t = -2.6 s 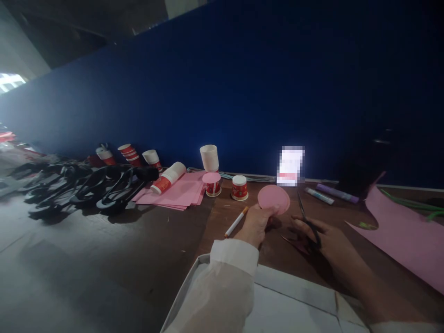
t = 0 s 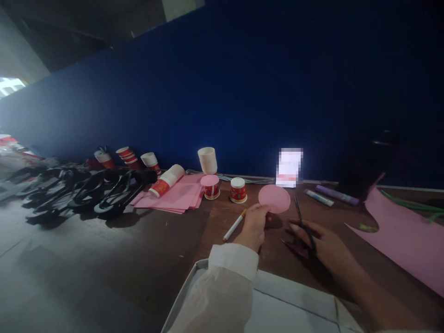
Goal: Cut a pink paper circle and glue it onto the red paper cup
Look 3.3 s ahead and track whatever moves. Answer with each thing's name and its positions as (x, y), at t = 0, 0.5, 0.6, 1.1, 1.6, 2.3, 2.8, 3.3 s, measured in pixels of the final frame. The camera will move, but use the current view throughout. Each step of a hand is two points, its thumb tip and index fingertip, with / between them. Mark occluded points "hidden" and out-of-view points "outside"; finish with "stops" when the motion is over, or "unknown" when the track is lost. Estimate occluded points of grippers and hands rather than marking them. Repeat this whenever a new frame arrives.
left hand: (275, 204)/(269, 209) (275, 201)/(270, 206) (276, 202)/(270, 204) (281, 207)/(275, 207) stops

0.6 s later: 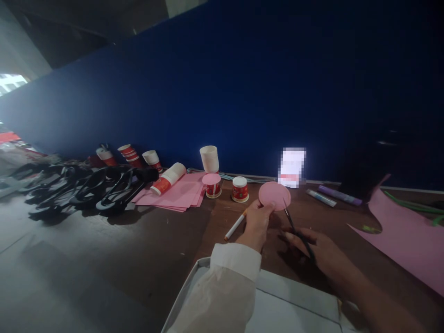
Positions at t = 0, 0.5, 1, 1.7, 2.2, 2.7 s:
left hand: (278, 202)/(272, 203) (283, 206)/(277, 207) stops

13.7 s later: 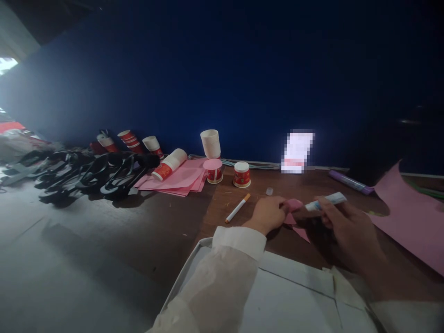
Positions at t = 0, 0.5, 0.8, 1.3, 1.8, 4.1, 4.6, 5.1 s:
white glue pen: (326, 202) (304, 205) (302, 206) (301, 207) (298, 209) (342, 195) (304, 210) (300, 212)
right hand: (318, 199)/(320, 211) (294, 205)/(296, 208) (293, 207)/(296, 211) (291, 208)/(293, 209) (289, 213)/(294, 216) (327, 195)/(331, 193) (295, 213)/(298, 213) (295, 213)/(297, 220)

